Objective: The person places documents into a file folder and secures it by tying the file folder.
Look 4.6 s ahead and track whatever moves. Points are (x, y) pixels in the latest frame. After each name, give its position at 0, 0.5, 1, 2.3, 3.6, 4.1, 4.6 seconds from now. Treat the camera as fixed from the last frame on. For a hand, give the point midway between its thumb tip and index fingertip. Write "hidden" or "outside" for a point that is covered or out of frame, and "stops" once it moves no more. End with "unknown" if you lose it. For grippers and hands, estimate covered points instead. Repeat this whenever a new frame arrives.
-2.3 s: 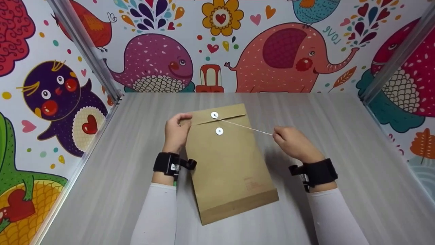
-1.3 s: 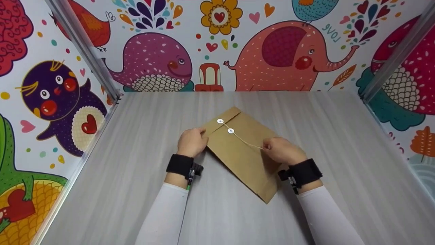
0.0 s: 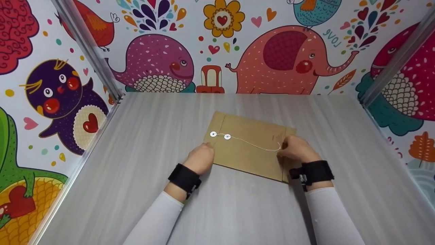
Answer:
brown paper file folder with string tie: (250, 146) (253, 152) (252, 152) (259, 158) stops
left hand: (209, 157) (219, 180) (222, 176) (224, 188) stops
right hand: (281, 155) (283, 156) (283, 156) (247, 160) (241, 158) (242, 160) (243, 163)

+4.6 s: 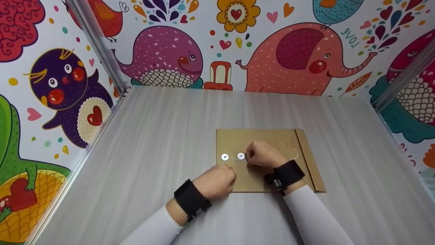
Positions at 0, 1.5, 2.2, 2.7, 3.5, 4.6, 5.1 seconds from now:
brown paper file folder with string tie: (268, 159) (282, 169) stops
left hand: (229, 188) (239, 190) (238, 191) (239, 190) (239, 191) (228, 150) (231, 150)
right hand: (251, 164) (242, 150) (231, 145) (253, 136) (247, 144) stops

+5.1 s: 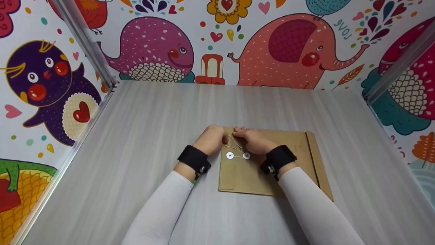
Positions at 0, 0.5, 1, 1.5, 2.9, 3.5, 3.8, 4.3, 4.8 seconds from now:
left hand: (224, 145) (221, 146) (221, 148) (205, 148) (213, 175) (238, 178) (225, 172) (224, 179) (222, 182)
right hand: (240, 140) (239, 140) (239, 141) (239, 142) (238, 139) (238, 142) (238, 142) (240, 144) (247, 146)

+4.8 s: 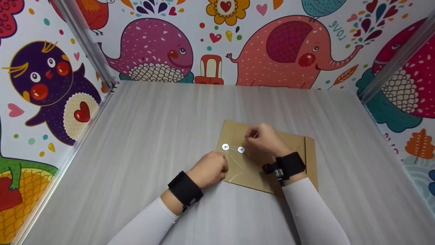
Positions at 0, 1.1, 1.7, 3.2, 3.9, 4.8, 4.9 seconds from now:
left hand: (222, 179) (224, 177) (223, 178) (226, 177) (227, 179) (232, 187) (231, 187)
right hand: (247, 143) (238, 163) (249, 165) (258, 154) (257, 147) (230, 151) (229, 152)

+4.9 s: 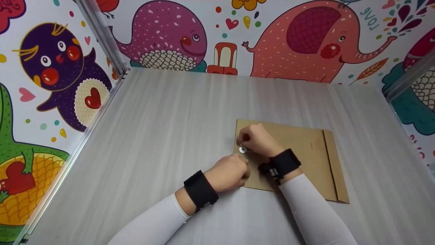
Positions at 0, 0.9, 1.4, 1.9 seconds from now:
brown paper file folder with string tie: (289, 159) (280, 151) (263, 139) (257, 136)
left hand: (242, 183) (236, 173) (227, 162) (224, 160)
right hand: (241, 147) (275, 127) (296, 135) (290, 141)

